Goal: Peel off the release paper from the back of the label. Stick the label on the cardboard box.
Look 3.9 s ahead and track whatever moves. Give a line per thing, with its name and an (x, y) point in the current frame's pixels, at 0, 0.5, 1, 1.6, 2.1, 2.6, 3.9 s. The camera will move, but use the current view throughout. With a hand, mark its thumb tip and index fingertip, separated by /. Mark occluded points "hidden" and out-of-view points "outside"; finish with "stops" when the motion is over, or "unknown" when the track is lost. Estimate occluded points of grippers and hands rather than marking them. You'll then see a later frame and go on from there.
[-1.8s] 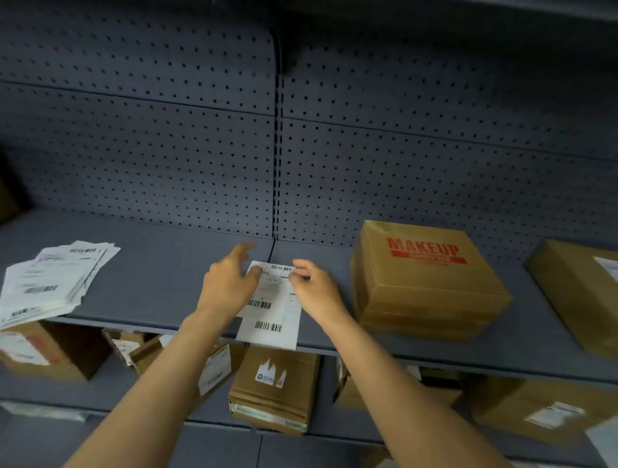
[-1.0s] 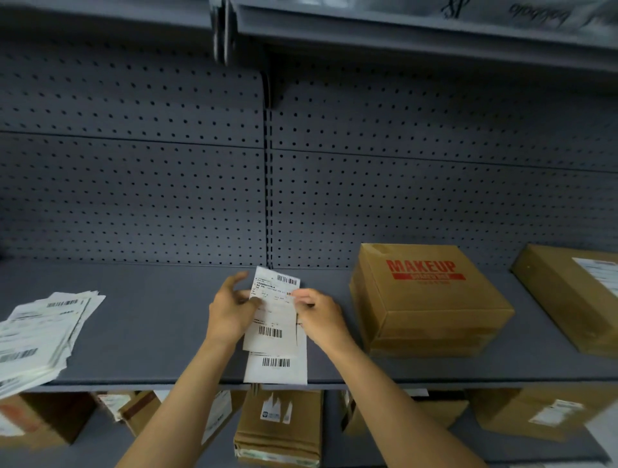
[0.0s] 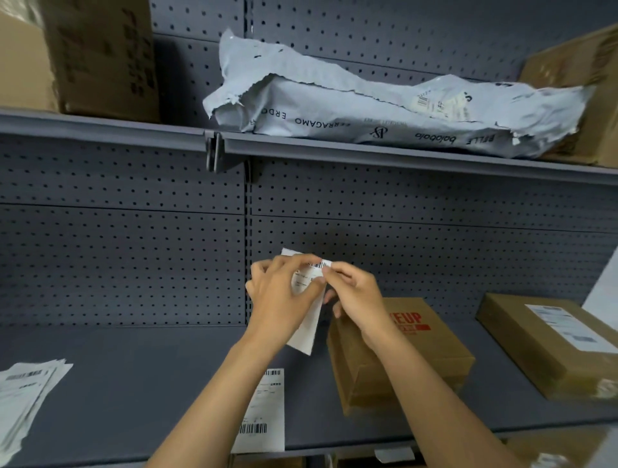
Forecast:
white shipping label with barcodes: (307, 301) (323, 276) (304, 324) (302, 327) (301, 322) (300, 271) (200, 282)
translucent white release paper: hidden hidden (304, 325) (302, 328) (300, 323) (316, 311) (360, 306)
left hand: (323, 274)/(321, 258) (322, 278)/(325, 272) (315, 278)/(325, 277) (318, 280)/(321, 283) (307, 276)/(315, 279) (265, 263)/(274, 267) (173, 249)/(188, 253)
right hand: (325, 268)/(317, 270) (330, 274)/(320, 273) (324, 280)/(315, 281) (322, 278)/(313, 279) (319, 278)/(313, 283) (339, 278)/(332, 284) (379, 265)/(366, 271)

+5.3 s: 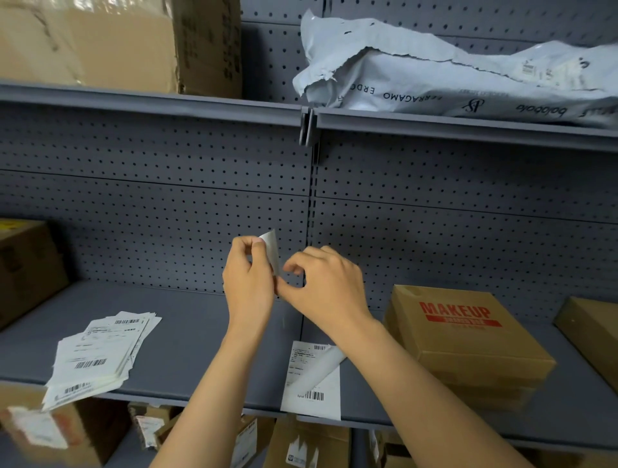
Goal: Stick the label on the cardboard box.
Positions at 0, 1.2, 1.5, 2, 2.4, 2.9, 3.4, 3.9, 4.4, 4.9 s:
white shipping label with barcodes: (270, 253) (322, 245) (360, 250) (433, 264) (470, 280) (467, 306) (460, 315) (461, 316) (465, 319) (455, 321)
left hand: (258, 244)/(268, 248) (293, 239)/(297, 244) (331, 241)/(335, 251) (398, 252)/(401, 264) (436, 269)/(442, 277) (440, 289)/(435, 307) (437, 300)/(425, 306) (444, 303)/(425, 308) (443, 293)/(434, 300) (445, 306)/(444, 288)
right hand: (275, 278)/(286, 272) (355, 234)/(351, 243) (398, 237)/(393, 246) (471, 250)/(468, 263) (501, 263)/(495, 271) (496, 290)/(496, 305) (489, 302)/(491, 314) (487, 306)/(490, 317) (491, 294)/(482, 284) (460, 303)/(443, 298)

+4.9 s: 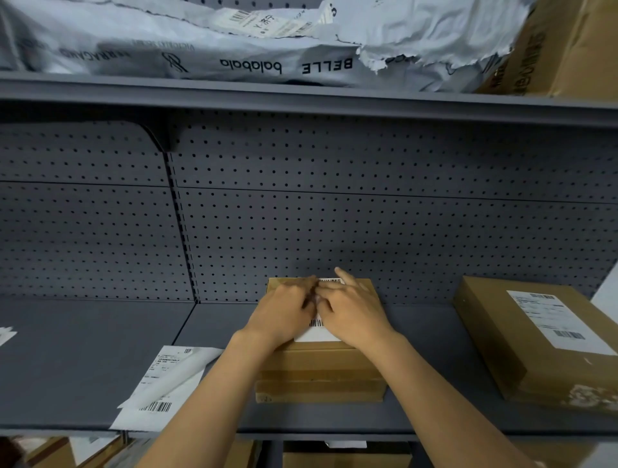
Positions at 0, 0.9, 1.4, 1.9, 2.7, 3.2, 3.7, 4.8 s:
left hand: (308, 298)/(315, 278) (312, 302)/(318, 298) (303, 304)/(308, 294) (309, 311)/(314, 303) (310, 319)/(320, 316) (298, 320)/(305, 314) (305, 328)/(315, 324) (297, 351)/(307, 338)
right hand: (321, 294)/(313, 289) (324, 301)/(319, 291) (346, 301)/(338, 296) (333, 313)/(323, 306) (325, 324)/(319, 312) (354, 321)/(345, 314) (332, 333)/(325, 330) (354, 346)/(346, 339)

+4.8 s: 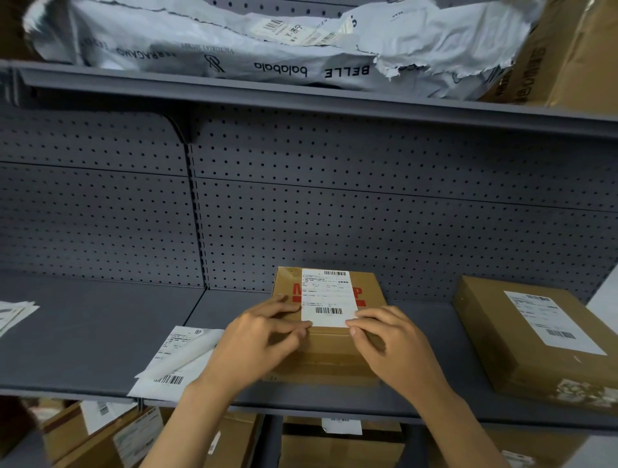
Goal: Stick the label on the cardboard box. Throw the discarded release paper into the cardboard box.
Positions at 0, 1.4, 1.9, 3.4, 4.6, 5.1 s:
translucent white release paper: (181, 355) (161, 299) (133, 311) hidden outside outside
left hand: (303, 331)/(312, 321) (146, 309)/(152, 294) (123, 288)/(120, 275) unknown
right hand: (356, 330)/(349, 324) (174, 287)/(180, 281) (159, 275)/(157, 282) unknown

